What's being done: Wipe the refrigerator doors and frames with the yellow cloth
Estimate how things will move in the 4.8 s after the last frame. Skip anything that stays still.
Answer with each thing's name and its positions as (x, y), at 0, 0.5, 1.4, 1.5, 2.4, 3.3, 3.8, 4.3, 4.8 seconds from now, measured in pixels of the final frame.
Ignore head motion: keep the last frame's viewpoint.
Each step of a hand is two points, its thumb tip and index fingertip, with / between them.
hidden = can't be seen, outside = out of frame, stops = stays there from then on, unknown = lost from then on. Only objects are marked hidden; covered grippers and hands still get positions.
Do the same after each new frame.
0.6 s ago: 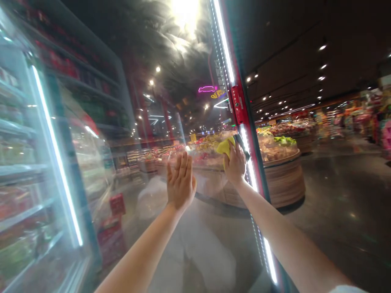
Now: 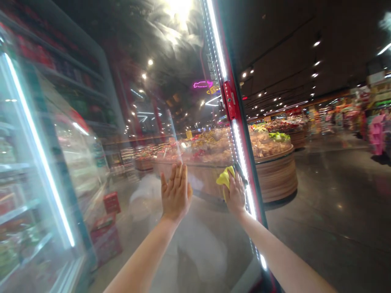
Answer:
yellow and black cloth: (230, 177) (218, 195) (208, 204) (215, 202) (184, 220) (159, 219) (140, 227) (123, 242) (106, 264)
left hand: (188, 183)/(185, 166) (186, 195)/(183, 178) (167, 217)/(164, 195) (164, 221)/(161, 199) (147, 234)/(131, 214) (132, 254)/(110, 235) (119, 269)/(93, 251) (104, 292)/(70, 279) outside
right hand: (227, 183)/(230, 170) (215, 205)/(209, 194) (206, 215)/(193, 210) (212, 213)/(200, 206) (180, 236)/(165, 234) (157, 230)/(136, 228) (137, 245)/(111, 247) (119, 262)/(89, 269) (100, 286)/outside

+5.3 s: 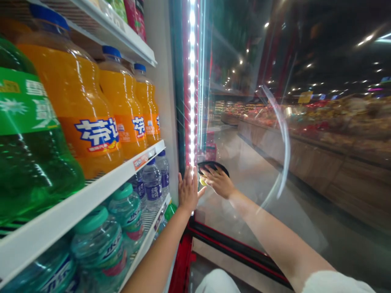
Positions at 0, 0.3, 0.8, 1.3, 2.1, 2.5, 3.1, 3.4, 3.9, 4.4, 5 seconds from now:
yellow and black cloth: (211, 172) (231, 151) (253, 173) (297, 192) (338, 203) (348, 205) (336, 216) (334, 212) (313, 209) (283, 201) (274, 202)
left hand: (203, 184)/(195, 168) (209, 185)/(201, 169) (226, 190)/(220, 173) (245, 197)/(246, 175) (252, 199)/(257, 182) (247, 193)/(251, 176) (258, 210)/(266, 194) (252, 210)/(257, 194) (247, 211)/(252, 196) (243, 210)/(249, 193) (229, 210)/(229, 191)
right hand: (207, 181)/(200, 177) (227, 165)/(218, 155) (246, 185)/(237, 175) (286, 200)/(277, 185) (320, 211)/(329, 193) (329, 209)/(343, 196) (335, 216)/(353, 208) (326, 213)/(343, 207) (303, 213)/(316, 201) (273, 211)/(276, 194) (264, 209)/(258, 194)

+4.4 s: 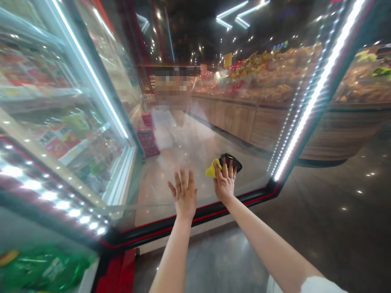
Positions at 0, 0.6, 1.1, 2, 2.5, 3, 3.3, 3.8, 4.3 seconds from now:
yellow and black cloth: (223, 165) (216, 170) (203, 175) (171, 182) (184, 188) (202, 185) (222, 181) (241, 178) (254, 170)
left hand: (193, 189)/(191, 173) (180, 196)/(171, 180) (172, 197)/(153, 186) (159, 209)/(138, 196) (155, 215)/(135, 200) (179, 207)/(169, 189) (195, 202)/(193, 183) (212, 201)/(212, 182) (217, 200)/(217, 183)
right hand: (218, 177)/(216, 161) (211, 179)/(202, 169) (200, 185)/(187, 182) (167, 193)/(158, 195) (184, 197)/(177, 201) (204, 192)/(196, 194) (220, 189)/(210, 182) (239, 182)/(244, 170) (252, 175)/(259, 167)

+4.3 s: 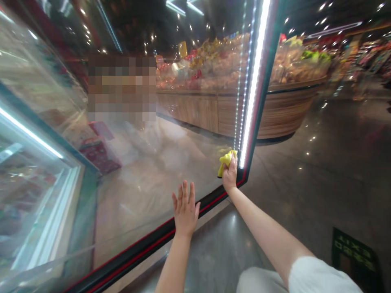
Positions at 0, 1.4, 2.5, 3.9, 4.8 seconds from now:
yellow and black cloth: (227, 160) (218, 147) (219, 103) (194, 58) outside
left hand: (196, 201)/(192, 185) (190, 196)/(188, 182) (198, 141)/(198, 120) (164, 133)/(183, 119) (199, 75)/(214, 54)
right hand: (226, 166)/(231, 156) (215, 159)/(211, 147) (215, 113)/(214, 96) (193, 77)/(177, 54) outside

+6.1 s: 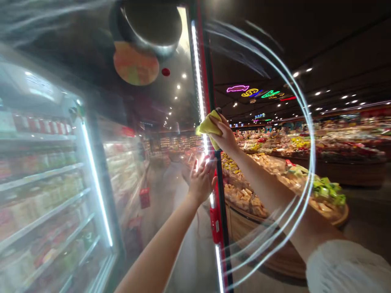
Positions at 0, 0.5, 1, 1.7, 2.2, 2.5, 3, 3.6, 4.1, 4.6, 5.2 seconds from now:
yellow and black cloth: (210, 125) (223, 189) (232, 231) (210, 205) (200, 217) (176, 187) outside hidden hidden hidden hidden
red-framed glass Coca-Cola fridge door: (134, 199) (137, 180) (142, 180) (117, 195) (97, 210) (88, 223) outside hidden hidden hidden hidden
left hand: (215, 176)/(218, 159) (213, 195)/(218, 179) (215, 207)/(223, 191) (200, 208)/(202, 187) (189, 221)/(189, 195) (170, 234)/(169, 202) unknown
right hand: (211, 132)/(208, 116) (220, 191)/(218, 180) (230, 230)/(229, 219) (210, 202)/(205, 194) (201, 224)/(196, 205) (182, 202)/(167, 185) unknown

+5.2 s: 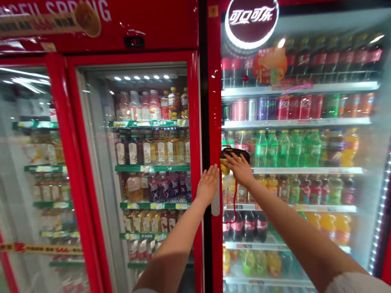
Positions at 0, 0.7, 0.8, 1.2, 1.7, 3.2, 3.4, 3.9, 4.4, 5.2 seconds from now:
yellow and black cloth: (233, 159) (223, 148) (209, 139) (175, 131) (156, 101) (143, 102) (150, 86) (139, 82) (153, 87) (97, 103)
red-framed glass Coca-Cola fridge door: (299, 179) (239, 152) stops
left hand: (215, 186)/(219, 168) (188, 179)/(191, 163) (183, 176)/(186, 160) (173, 166)/(173, 152) (163, 151)/(165, 138) (123, 110)/(120, 95) (122, 111)/(118, 95) (115, 112)/(110, 96) (102, 113)/(98, 100) (85, 117)/(80, 103)
right hand: (231, 167)/(220, 161) (223, 152)/(219, 140) (210, 145)/(206, 131) (173, 140)/(163, 134) (150, 112)/(142, 103) (139, 109)/(133, 99) (143, 92)/(141, 80) (131, 88)/(129, 72) (139, 86)/(143, 74) (92, 111)/(88, 101)

